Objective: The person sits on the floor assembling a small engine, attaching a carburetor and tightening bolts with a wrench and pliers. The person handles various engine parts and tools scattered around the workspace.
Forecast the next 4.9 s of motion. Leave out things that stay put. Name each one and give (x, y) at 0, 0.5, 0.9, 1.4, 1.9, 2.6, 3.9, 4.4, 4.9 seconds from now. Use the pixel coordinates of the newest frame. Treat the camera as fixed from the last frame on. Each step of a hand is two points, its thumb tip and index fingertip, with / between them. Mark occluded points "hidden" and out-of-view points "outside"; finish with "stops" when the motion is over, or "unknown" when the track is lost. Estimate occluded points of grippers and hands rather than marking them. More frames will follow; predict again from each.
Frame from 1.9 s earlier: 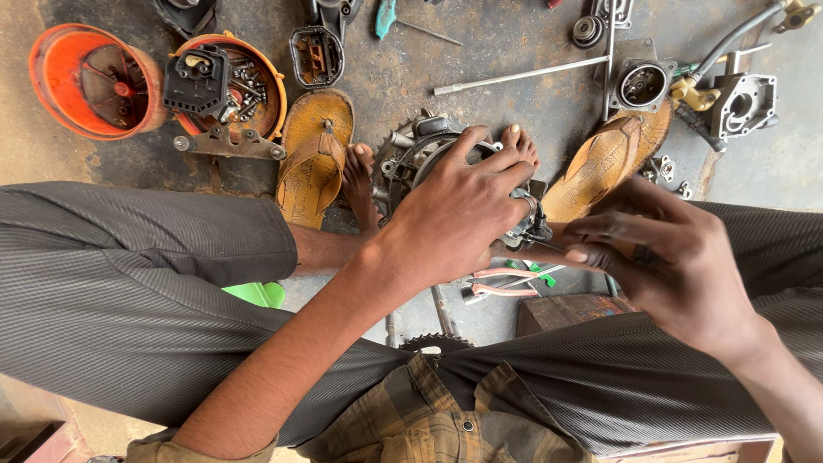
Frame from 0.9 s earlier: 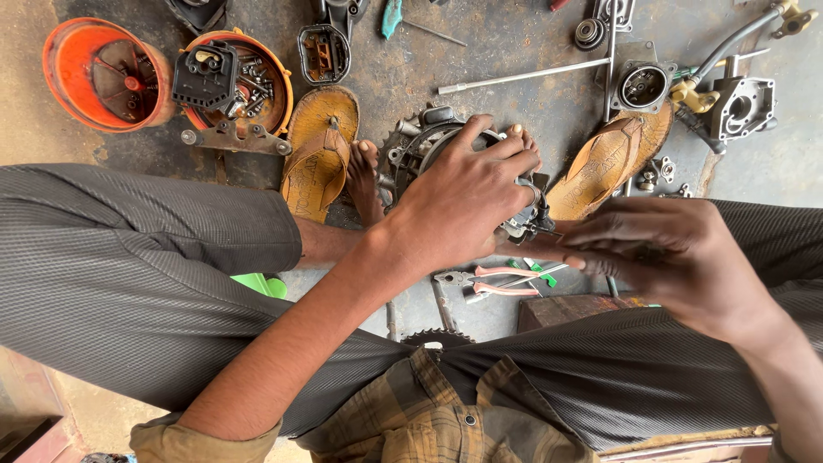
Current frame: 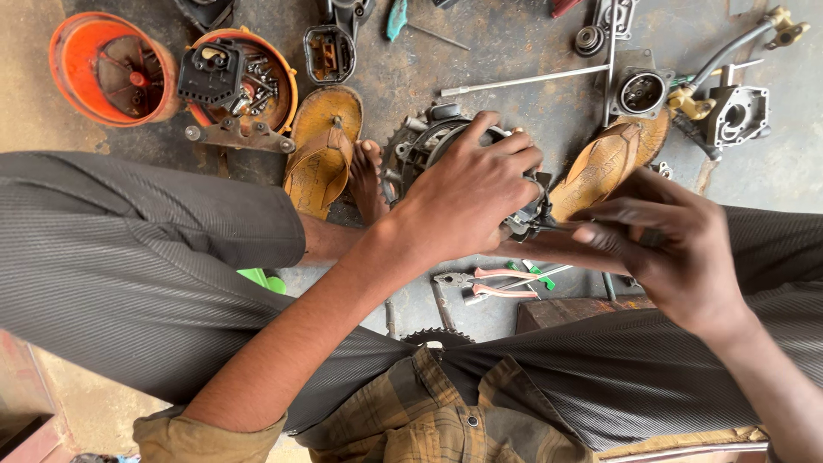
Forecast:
left hand: (486, 205)/(500, 199) (491, 195)/(505, 188) (495, 194)/(507, 182) (499, 188)/(510, 175) (495, 191)/(506, 183) (494, 194)/(505, 188) (489, 199)/(506, 188) (490, 215)/(507, 199) (486, 228)/(526, 192)
right hand: (592, 232)/(581, 221) (592, 232)/(579, 192) (590, 247)/(576, 218) (582, 226)/(588, 226) (607, 251)/(602, 219) (600, 268)/(587, 236) (649, 186)/(647, 160) (586, 108)/(588, 102) (570, 102)/(583, 110)

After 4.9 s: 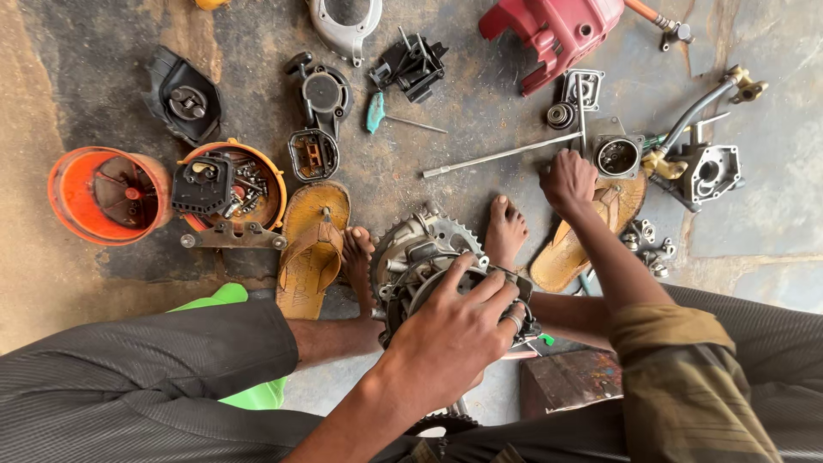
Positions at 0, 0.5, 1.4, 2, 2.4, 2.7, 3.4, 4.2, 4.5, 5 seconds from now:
small L-shaped hex key: hidden (625, 162) hidden hidden (581, 337) (543, 341) (515, 366) (511, 351) (524, 349) (518, 352)
left hand: (476, 347)/(512, 309) (471, 334)/(492, 317) (482, 345)/(496, 315) (486, 348)/(499, 314) (483, 330)/(504, 314) (480, 329)/(499, 314) (482, 318)/(492, 310) (489, 297)/(493, 298) stops
right hand: (547, 167)/(561, 174) (564, 198)/(561, 201) (549, 368)/(552, 357) (547, 374)/(549, 361) (543, 372)/(543, 351) (522, 360)/(536, 332) (520, 365)/(519, 348) (509, 363)/(510, 349) (518, 355)/(525, 339) (534, 358)/(538, 333)

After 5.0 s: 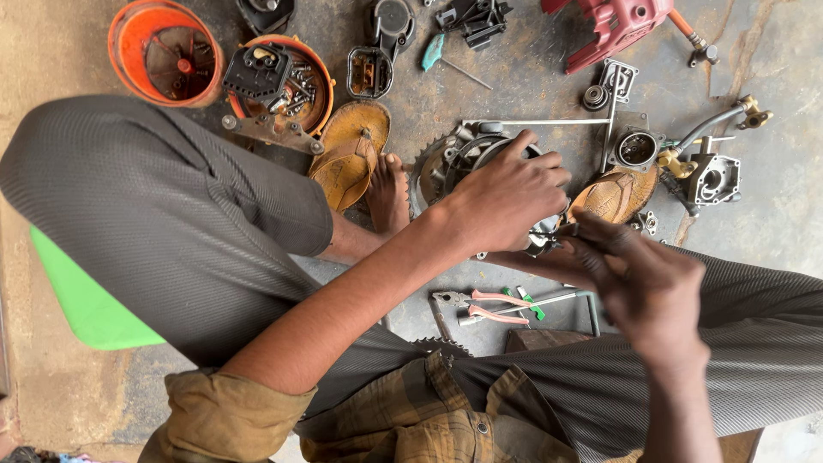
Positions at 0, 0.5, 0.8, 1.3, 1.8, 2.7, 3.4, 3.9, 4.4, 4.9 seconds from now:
left hand: (521, 206)/(528, 208) (515, 209)/(524, 210) (510, 220)/(527, 209) stops
right hand: (570, 244)/(581, 218) (579, 238)/(582, 219) (575, 244)/(568, 232) (575, 231)/(572, 223) (575, 242)/(561, 228) (579, 234)/(587, 218) (553, 233)/(566, 222) (579, 241)/(576, 228) (566, 241)/(572, 223) (568, 260)/(555, 236)

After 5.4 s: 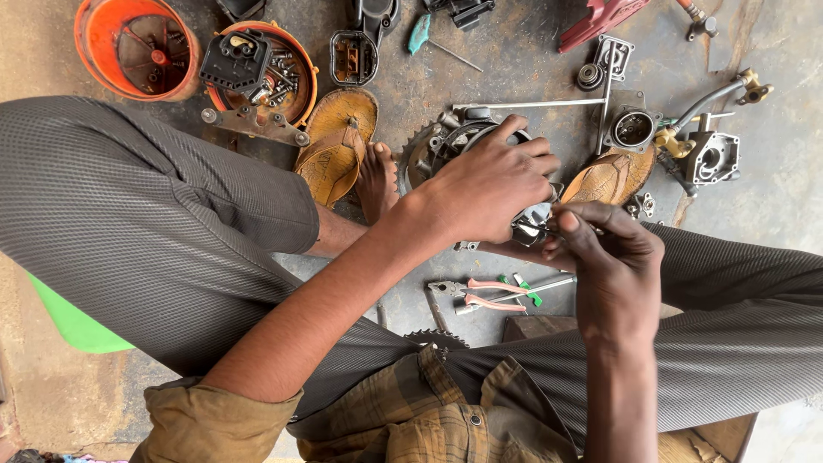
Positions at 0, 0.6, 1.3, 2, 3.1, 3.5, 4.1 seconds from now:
right hand: (568, 220)/(563, 206) (561, 246)/(557, 231) (566, 232)/(569, 219) (557, 247)/(559, 239) (551, 247)/(551, 226) (574, 214)/(574, 203) (564, 235)/(554, 222)

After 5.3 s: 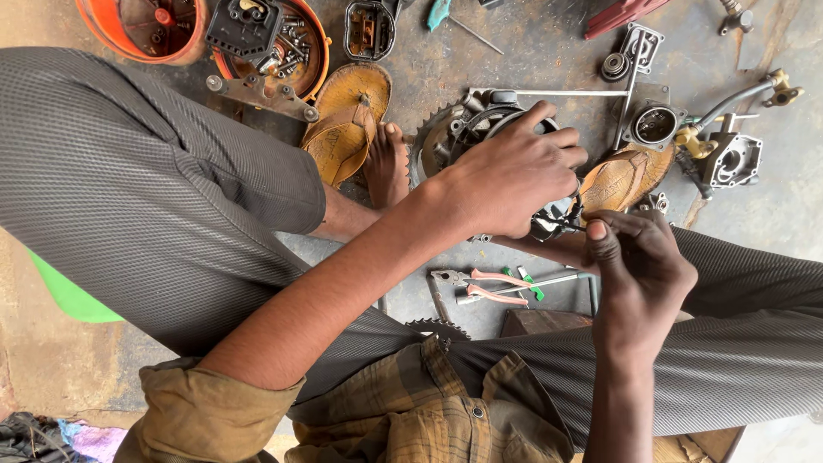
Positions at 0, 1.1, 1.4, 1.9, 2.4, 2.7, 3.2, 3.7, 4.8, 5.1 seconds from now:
small L-shaped hex key: (570, 225) (561, 224) (573, 229) (573, 227) (565, 225) (571, 218) (566, 226) (564, 228) (575, 232) (579, 210)
right hand: (590, 219)/(591, 213) (569, 222)/(577, 220) (604, 212)/(599, 202) (588, 227)/(590, 206) (571, 242)/(574, 234) (588, 215)/(583, 208) (589, 231)/(578, 221) (571, 229)/(577, 231) (568, 247)/(567, 218) (586, 221)/(593, 205)

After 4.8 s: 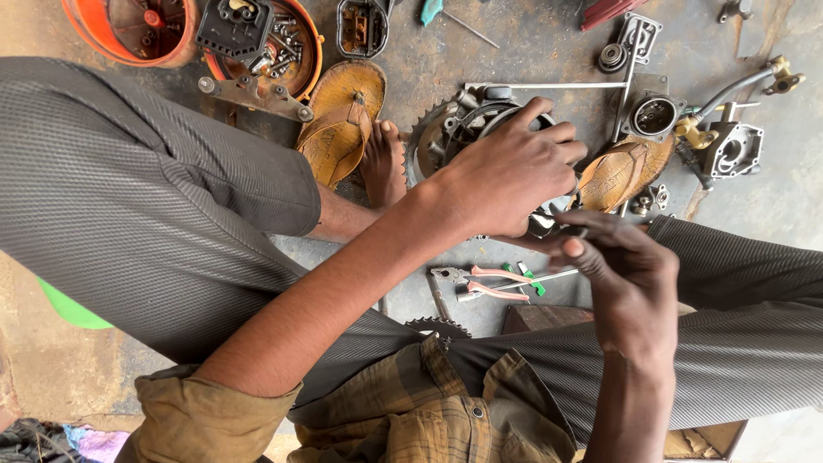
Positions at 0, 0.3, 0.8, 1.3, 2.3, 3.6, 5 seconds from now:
small L-shaped hex key: (571, 229) (576, 207) (567, 220) (553, 221) (565, 216) (553, 221) (598, 228)
left hand: (524, 197)/(529, 187) (517, 196)/(534, 188) (520, 193)/(531, 185) (517, 196)/(529, 186) (518, 185)/(529, 189) (513, 188)/(531, 185) (543, 206)/(547, 208)
right hand: (565, 245)/(563, 215) (582, 218)/(589, 201) (584, 216)/(597, 194) (555, 237)/(562, 216) (581, 213)/(588, 200) (560, 210)/(564, 227) (618, 224)/(627, 232)

